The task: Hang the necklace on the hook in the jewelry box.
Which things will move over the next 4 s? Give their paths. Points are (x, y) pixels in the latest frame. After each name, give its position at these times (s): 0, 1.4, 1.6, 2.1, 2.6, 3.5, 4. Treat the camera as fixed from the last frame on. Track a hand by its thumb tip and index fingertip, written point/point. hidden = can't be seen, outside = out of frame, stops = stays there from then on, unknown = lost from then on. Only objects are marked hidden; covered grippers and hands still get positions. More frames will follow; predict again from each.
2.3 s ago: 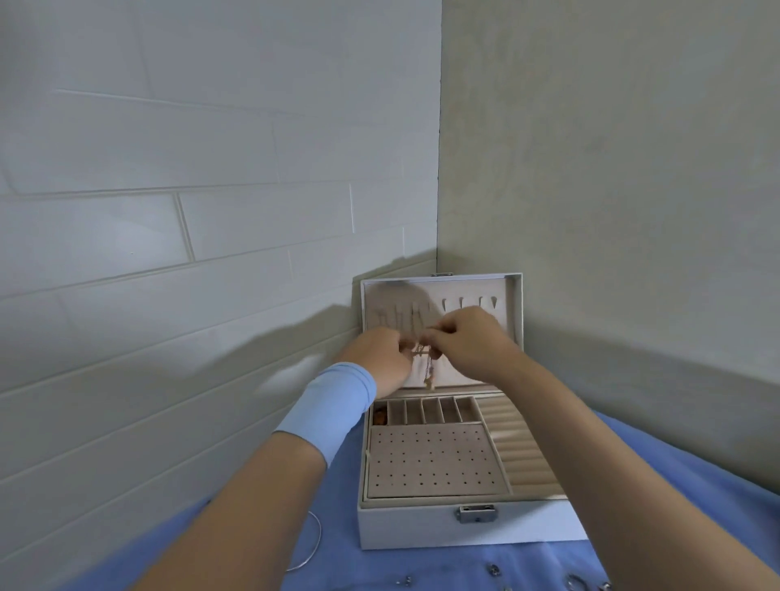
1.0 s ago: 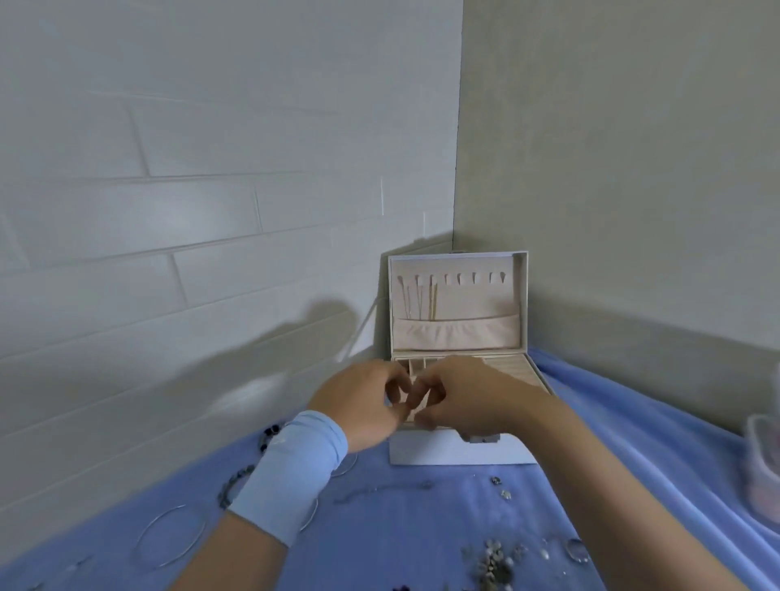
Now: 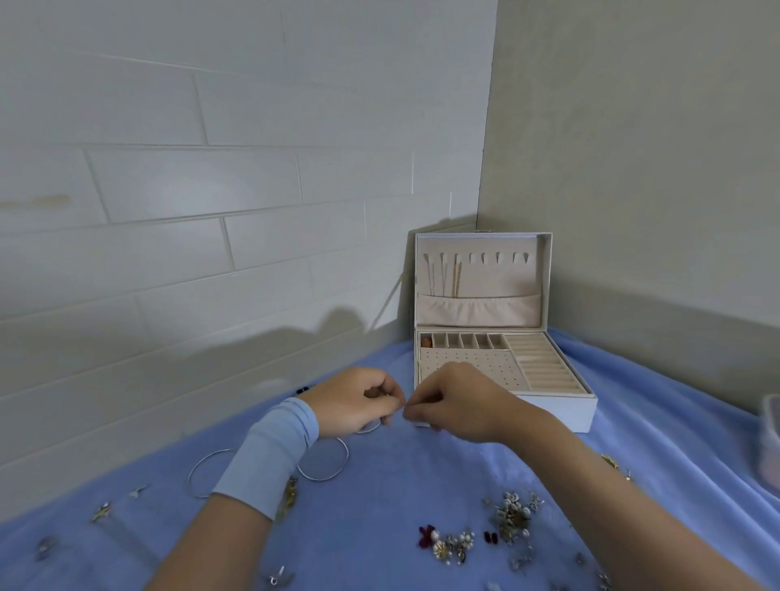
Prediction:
thin silver pendant necklace: (403, 416) (451, 312) (471, 304) (467, 277) (473, 274) (474, 276) (484, 275)
left hand: (397, 404)/(401, 410) (422, 298)/(420, 312) (454, 264)/(453, 275) (467, 242)/(466, 250) (458, 255)/(443, 261) (467, 289)/(466, 286) (491, 284)/(499, 293)
right hand: (407, 411)/(415, 425) (483, 310)/(476, 331) (497, 287)/(478, 297) (477, 247)/(470, 260) (485, 249)/(489, 259) (482, 267)/(477, 280) (488, 256)/(487, 266)

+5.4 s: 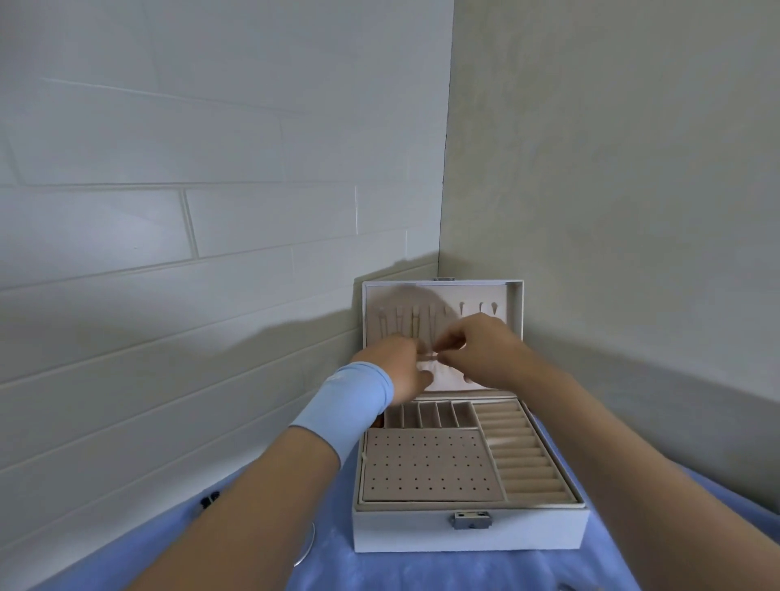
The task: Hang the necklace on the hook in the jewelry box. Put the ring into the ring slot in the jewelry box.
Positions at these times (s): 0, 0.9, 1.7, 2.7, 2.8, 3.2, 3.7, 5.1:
wide silver ring: outside outside outside (521, 472) (518, 471) (520, 478) hidden hidden
ornate silver ring: outside outside outside outside outside outside outside (514, 469)
left hand: (430, 369)/(428, 350) outside outside (513, 476)/(522, 475) (510, 473)/(519, 468) (512, 474)/(525, 471) (542, 498)/(560, 501) (511, 466)/(513, 453)
right hand: (443, 352)/(434, 354) outside outside (531, 468)/(524, 468) (530, 465)/(523, 466) (535, 475)/(525, 484) (577, 514)/(571, 516) (522, 460)/(518, 469)

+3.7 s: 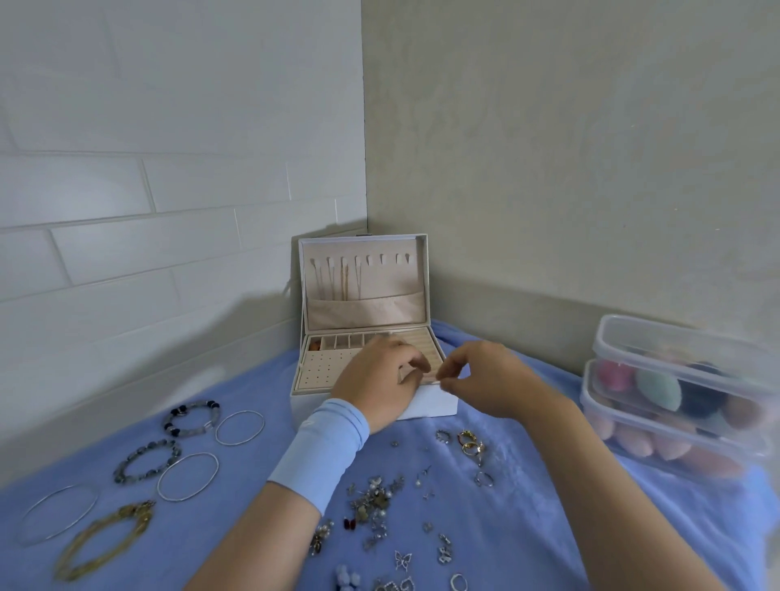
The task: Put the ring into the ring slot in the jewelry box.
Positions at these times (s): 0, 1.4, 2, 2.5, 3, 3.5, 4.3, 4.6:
ornate silver ring: (442, 436) (411, 362) (415, 363) stops
chunky gold ring: (467, 439) (467, 439) (467, 439) (462, 434) (425, 363) (422, 373) stops
gold openwork ring: (474, 451) (474, 451) (474, 451) (474, 451) (474, 451) (474, 451) (471, 447) (462, 434)
left hand: (418, 366)/(430, 368) (406, 358)/(412, 353) (435, 380)/(437, 372) (451, 428)/(450, 429) (420, 365)/(424, 356) (419, 369)/(423, 369) (466, 461)/(454, 440) (460, 447)/(450, 423)
right hand: (445, 379)/(442, 382) (417, 357)/(412, 362) (444, 375)/(440, 379) (467, 436)/(470, 440) (431, 366)/(428, 362) (426, 371)/(422, 375) (465, 444)/(464, 447) (464, 433)/(450, 428)

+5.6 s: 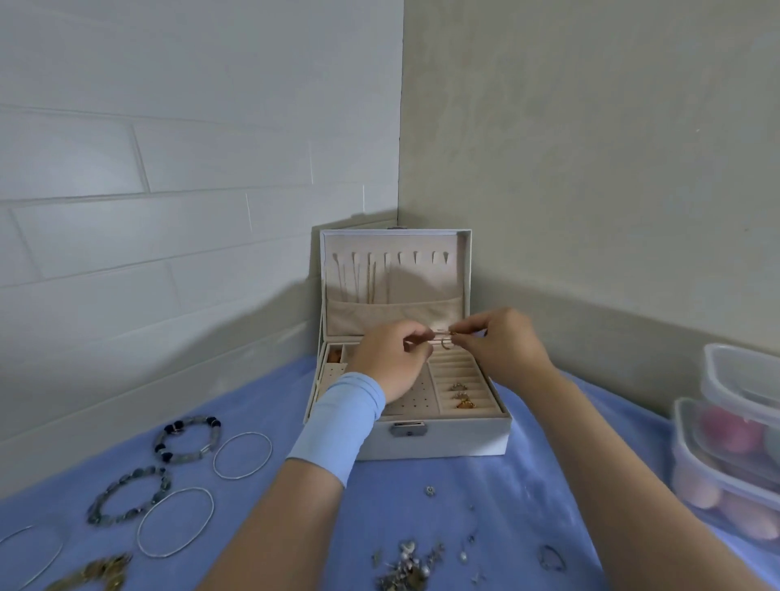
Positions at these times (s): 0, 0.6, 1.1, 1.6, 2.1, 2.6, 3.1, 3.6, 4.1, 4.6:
gold openwork ring: (445, 340) (444, 360) stops
thin silver ring: (552, 558) (552, 558) (552, 558) (552, 558) (488, 467) (437, 354) (440, 329) (437, 344) hidden hidden
left hand: (429, 341)/(438, 334) (442, 358)/(448, 348) (463, 372)/(463, 369) (516, 549)/(510, 536) (487, 480)/(476, 448) (439, 352)/(437, 347) (426, 333)/(442, 325) (433, 343)/(443, 343) (410, 344)/(418, 349) (373, 410)/(363, 365)
right hand: (453, 335)/(450, 332) (451, 355)/(447, 360) (460, 373)/(465, 376) (552, 575)/(535, 546) (490, 466)/(485, 464) (438, 356)/(440, 351) (446, 333)/(447, 329) (446, 342)/(442, 347) (419, 345)/(418, 354) (416, 386)/(406, 396)

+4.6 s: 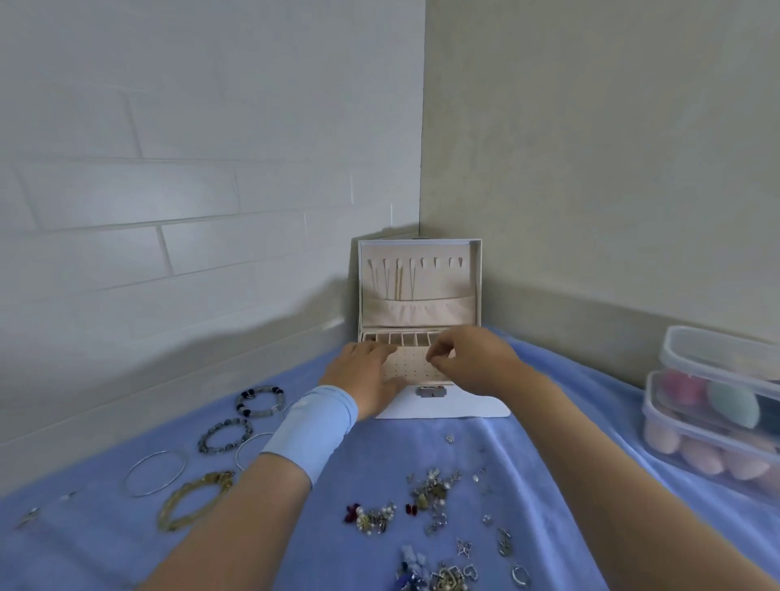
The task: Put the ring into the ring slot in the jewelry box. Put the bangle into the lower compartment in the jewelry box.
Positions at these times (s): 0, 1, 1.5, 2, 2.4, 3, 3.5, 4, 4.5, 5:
beige jewelry tray with dividers: (417, 356) (428, 361) (428, 364) (432, 355) (434, 371) (432, 372) (420, 444) (408, 483) stops
yellow beaded bracelet: (195, 500) (195, 500) (195, 500) (195, 500) (195, 500) (195, 500) (195, 500) (202, 496) (210, 492) (254, 399)
left hand: (404, 376)/(394, 345) (400, 320)/(407, 317) (397, 325)/(408, 320) (408, 308)/(410, 296) (418, 395)/(412, 315) (423, 413)/(396, 329) (399, 516)/(372, 383) (335, 492)/(323, 413) (169, 524)/(183, 518) (218, 387)/(224, 388)
right hand: (437, 357)/(429, 365) (443, 323)/(438, 330) (438, 327)/(433, 326) (442, 303)/(432, 306) (435, 326)/(429, 325) (433, 416)/(438, 333) (417, 523)/(425, 422) (338, 506)/(342, 422) (218, 508)/(203, 503) (256, 385)/(255, 387)

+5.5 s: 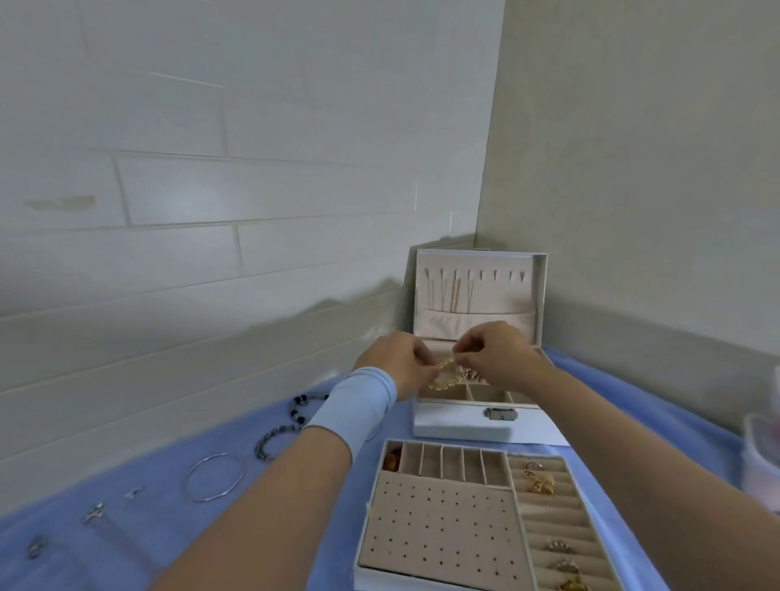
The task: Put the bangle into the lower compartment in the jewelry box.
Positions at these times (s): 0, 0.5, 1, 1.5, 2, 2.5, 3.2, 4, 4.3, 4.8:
yellow beaded bracelet: (445, 375) hidden hidden hidden (454, 397) (454, 397) hidden hidden hidden hidden
thin silver bangle: hidden hidden (356, 425) (350, 405) (443, 346) (435, 368) (431, 379) hidden hidden hidden
thin silver bangle: (320, 465) (320, 465) (320, 465) (320, 465) hidden hidden (323, 463) (308, 447) (302, 409) (357, 372)
thin silver bangle: (214, 478) (214, 478) (214, 478) (214, 478) (214, 478) (214, 478) (214, 478) (215, 460) (288, 417) (337, 391)
left hand: (439, 367)/(436, 370) (434, 383)/(427, 367) (336, 412)/(353, 410) (352, 392)/(353, 394) (432, 348)/(429, 329) (438, 370)/(421, 332) (302, 432)/(303, 426) (230, 445)/(225, 455) (261, 399)/(270, 399) (322, 383)/(328, 370)
right hand: (457, 358)/(454, 354) (438, 388)/(435, 387) (362, 412)/(357, 405) (364, 390)/(362, 391) (455, 333)/(455, 336) (439, 364)/(438, 364) (326, 442)/(329, 439) (306, 428)/(305, 426) (310, 392)/(306, 388) (361, 364)/(363, 366)

